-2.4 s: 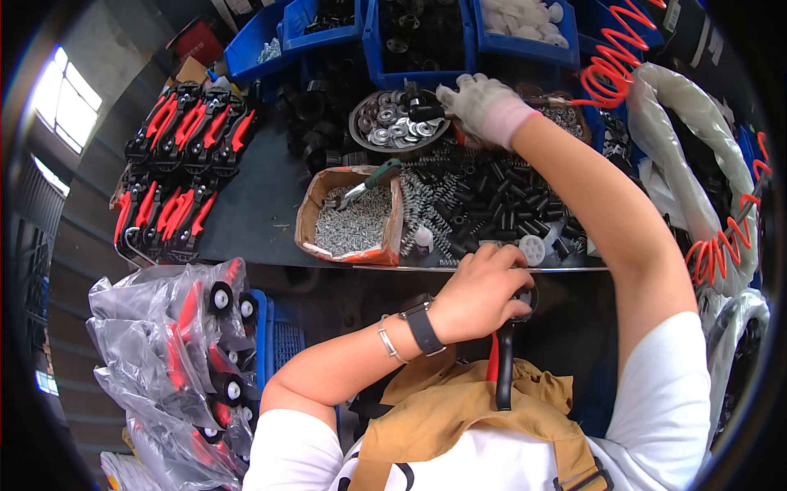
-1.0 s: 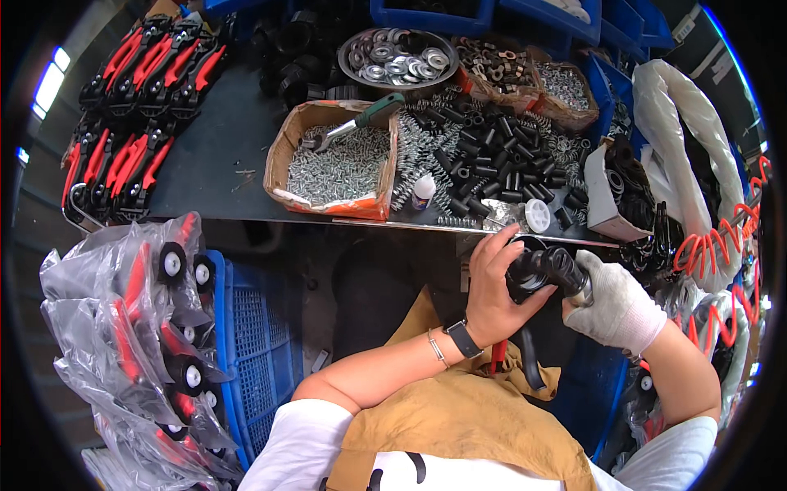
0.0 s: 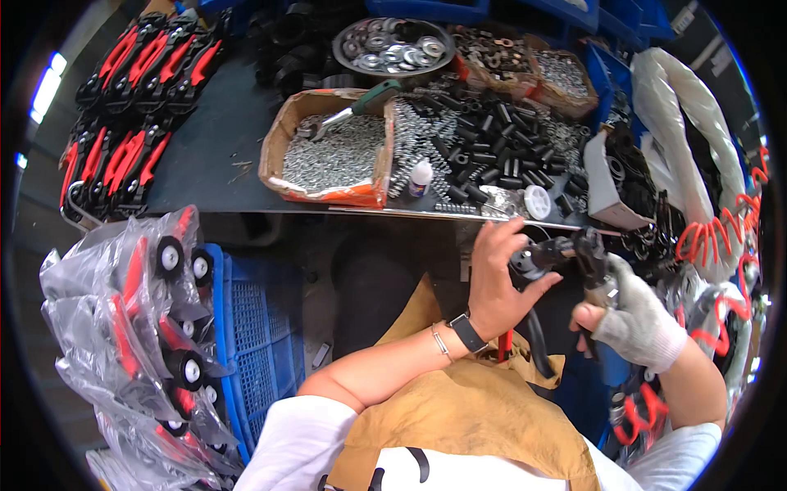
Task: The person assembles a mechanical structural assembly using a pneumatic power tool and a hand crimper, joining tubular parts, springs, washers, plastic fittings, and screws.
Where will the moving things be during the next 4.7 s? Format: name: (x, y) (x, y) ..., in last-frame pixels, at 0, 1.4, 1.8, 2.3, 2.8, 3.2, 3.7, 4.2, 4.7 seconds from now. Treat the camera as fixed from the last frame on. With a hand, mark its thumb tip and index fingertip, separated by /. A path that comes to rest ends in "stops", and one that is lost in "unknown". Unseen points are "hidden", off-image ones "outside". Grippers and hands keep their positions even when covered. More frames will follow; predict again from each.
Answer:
blue pneumatic ratchet wrench: (604, 307) (496, 60) (483, 47) stops
black and red caulking gun body with rod: (526, 285) (517, 291) (497, 286) (490, 283) (526, 281) (523, 275) (516, 275) (515, 273) (511, 270)
left hand: (553, 276)/(521, 235) (547, 269)/(547, 219) (529, 266)/(525, 221) (537, 259)/(545, 235) (543, 267)/(539, 260) (517, 173)/(516, 132) (555, 155)/(572, 135) (389, 73)/(391, 64) (470, 26)/(467, 30)
right hand: (575, 312)/(583, 270) (463, 74)/(446, 41) (531, 128)/(525, 104) (448, 278)/(447, 266) (583, 90)/(585, 90) (567, 84)/(565, 81) (549, 267)/(552, 258) (550, 263)/(543, 254) (534, 254)/(547, 237)

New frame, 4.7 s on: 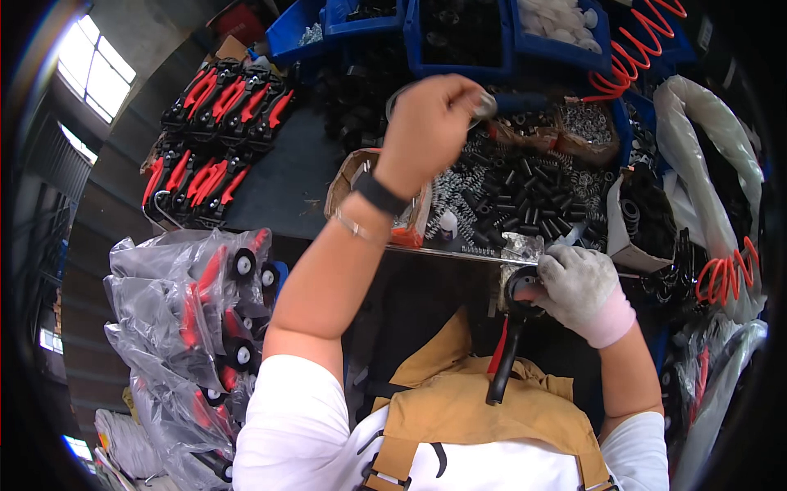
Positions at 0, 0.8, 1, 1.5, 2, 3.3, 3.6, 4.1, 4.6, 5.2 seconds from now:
black and red caulking gun body with rod: (518, 307) (521, 312) (521, 312) (521, 312) (521, 311) (511, 323) (516, 323) (515, 321) (516, 314) (395, 159)
large metal washer: (483, 106) (507, 288) (506, 290) (506, 289) (505, 287) hidden hidden hidden hidden hidden
white plastic plunger disc: hidden (489, 324) (491, 324) (490, 323) (487, 322) (529, 289) (531, 286) (532, 287) (535, 275) (263, 18)
left hand: (473, 100)/(475, 101) (494, 283)/(504, 280) (493, 286)/(504, 283) (494, 285)/(505, 281) (491, 280)/(500, 277) (543, 313)/(533, 252) (541, 312)/(521, 245) (530, 298)/(513, 233) (546, 307)/(535, 240) (266, 154)/(409, 40)
right hand: (536, 293)/(547, 278) (593, 285)/(561, 284) (589, 285)/(559, 279) (558, 284)/(551, 285) (544, 281)/(545, 280) (568, 197)/(568, 189) (550, 316)/(543, 289) (563, 309)/(566, 280) (530, 292)/(537, 262) (571, 346)/(578, 350)

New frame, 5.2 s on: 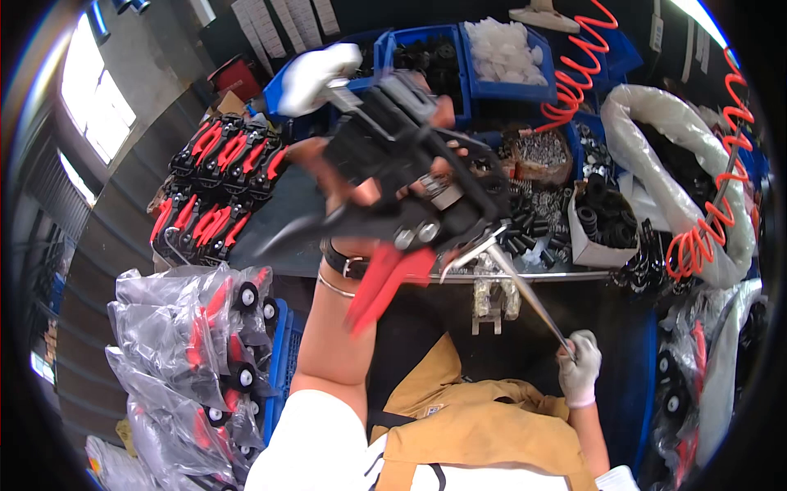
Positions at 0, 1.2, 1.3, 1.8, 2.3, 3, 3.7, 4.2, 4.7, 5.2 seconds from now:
black and red caulking gun body with rod: (400, 178) (484, 277) (486, 278) (582, 276) (596, 328) (572, 335) (539, 316) (507, 286) (501, 283) (501, 283)
white plastic plunger disc: (317, 77) (257, 121) (263, 113) (431, 98) (450, 93) (456, 87) (397, 117) (492, 125) (485, 126) (485, 126)
black plastic side cover: hidden hidden hidden hidden hidden hidden (545, 330) (506, 300) (502, 294) (502, 294)
black pneumatic screwdriver: hidden hidden hidden hidden hidden hidden hidden hidden (663, 324) (674, 349)
left hand: (315, 168)/(408, 98) (507, 323)/(504, 319) (505, 326)/(503, 322) (563, 336)/(563, 327) (556, 343)/(580, 333) (552, 365)/(563, 305) (527, 344)/(550, 322) (503, 266)/(512, 286) (401, 246)/(395, 242) (372, 189)/(377, 188)
right hand: (566, 353)/(573, 357) (670, 163)/(674, 162) (668, 165)/(670, 160) (599, 304)/(608, 275) (562, 376)/(586, 361) unknown

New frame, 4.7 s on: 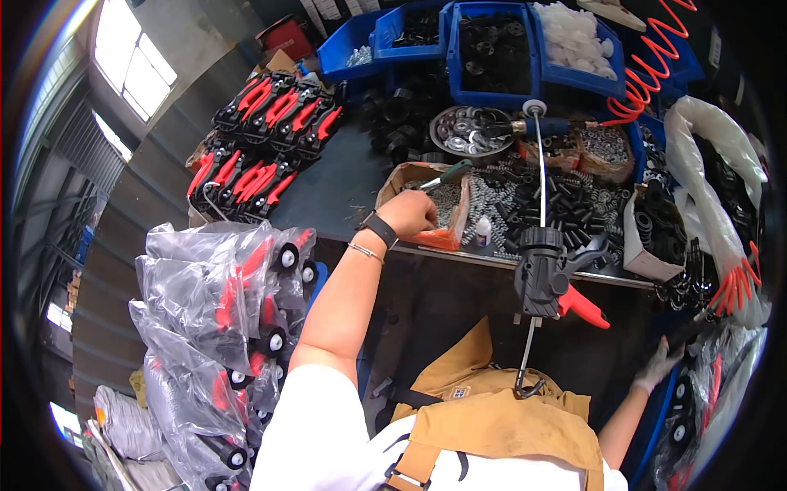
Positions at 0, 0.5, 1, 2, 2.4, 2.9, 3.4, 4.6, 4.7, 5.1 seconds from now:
black pneumatic screwdriver: (682, 334) (696, 361) (640, 369) (619, 349) (622, 279) (595, 240) (625, 317) (643, 349) (655, 306) (633, 238)
left hand: (438, 223)/(432, 219) (413, 163)/(418, 163) (423, 164)/(427, 163) (517, 314)/(524, 333) (445, 260)/(456, 271) (542, 296)/(539, 298) (506, 305)/(519, 308) (492, 309)/(496, 310) (476, 288)/(481, 288) (517, 283)/(521, 283)
right hand: (665, 340)/(680, 338) (709, 374)/(729, 323) (669, 398)/(712, 348) (583, 382)/(662, 297) (611, 301)/(662, 216) (565, 240)/(611, 179) (613, 362)/(672, 256) (631, 385)/(700, 281) (646, 328)/(694, 241) (606, 232)/(635, 187)

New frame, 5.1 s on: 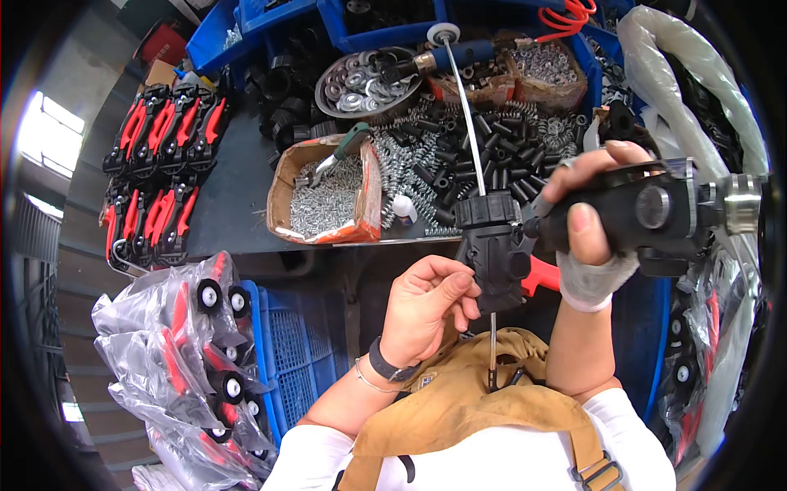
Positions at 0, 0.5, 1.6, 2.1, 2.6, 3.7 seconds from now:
black and red caulking gun body with rod: (497, 249) (501, 251) (498, 247) (495, 247) (495, 247) (630, 336)
black pneumatic screwdriver: (627, 218) (667, 394) (604, 368) (670, 302) (670, 257) hidden
left hand: (462, 275)/(467, 271) (471, 298)/(486, 321) (491, 248)/(483, 280) (337, 162)/(325, 187) (470, 256)/(439, 209) (602, 323)/(654, 320)
right hand: (585, 215)/(620, 132) (641, 438)/(749, 307) (552, 380)/(639, 250) (653, 300)/(680, 253) (652, 272)/(673, 270) (446, 474)/(457, 470)

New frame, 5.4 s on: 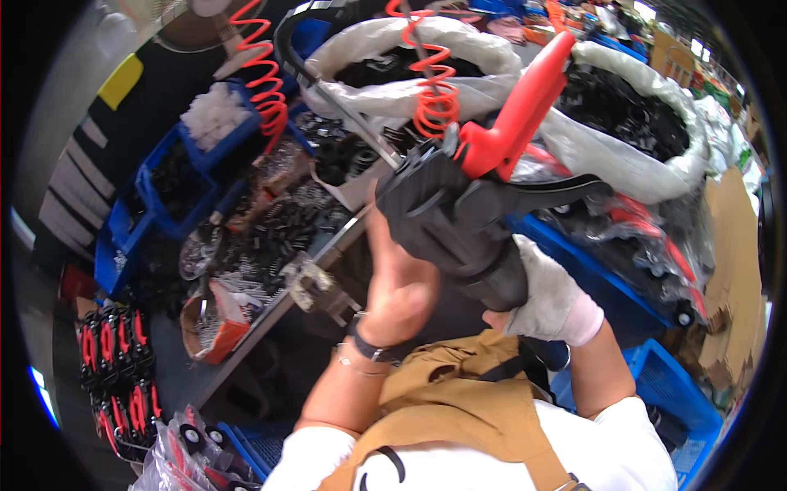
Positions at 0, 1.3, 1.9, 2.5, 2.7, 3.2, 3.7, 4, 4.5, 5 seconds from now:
black and red caulking gun body with rod: (449, 209) (195, 238) (136, 314) (159, 339) (156, 340) (131, 305) (327, 273) (303, 287) (302, 330) (309, 279)
black plastic side cover: (430, 203) hidden hidden hidden hidden (122, 309) hidden hidden hidden hidden
long black barrel tube: (507, 292) (309, 293) (277, 289) (301, 332) (295, 336) (272, 322) (215, 401) (210, 416) hidden hidden
left hand: (445, 274)/(437, 198) (185, 284)/(201, 234) (138, 341)/(148, 312) (157, 355)/(171, 332) (154, 353)/(169, 331) (151, 333)/(167, 285) (335, 341)/(307, 272) (334, 338)/(301, 273) (303, 378)/(267, 322) (313, 326)/(270, 265)
right hand: (486, 318)/(491, 247) (439, 305)/(411, 308) (408, 256)/(393, 237) (422, 298)/(411, 295) (417, 301)/(406, 291) (378, 295)/(374, 310) (283, 291)/(255, 273) (271, 361)/(237, 358) (310, 196)/(288, 220) (345, 220)/(334, 185)

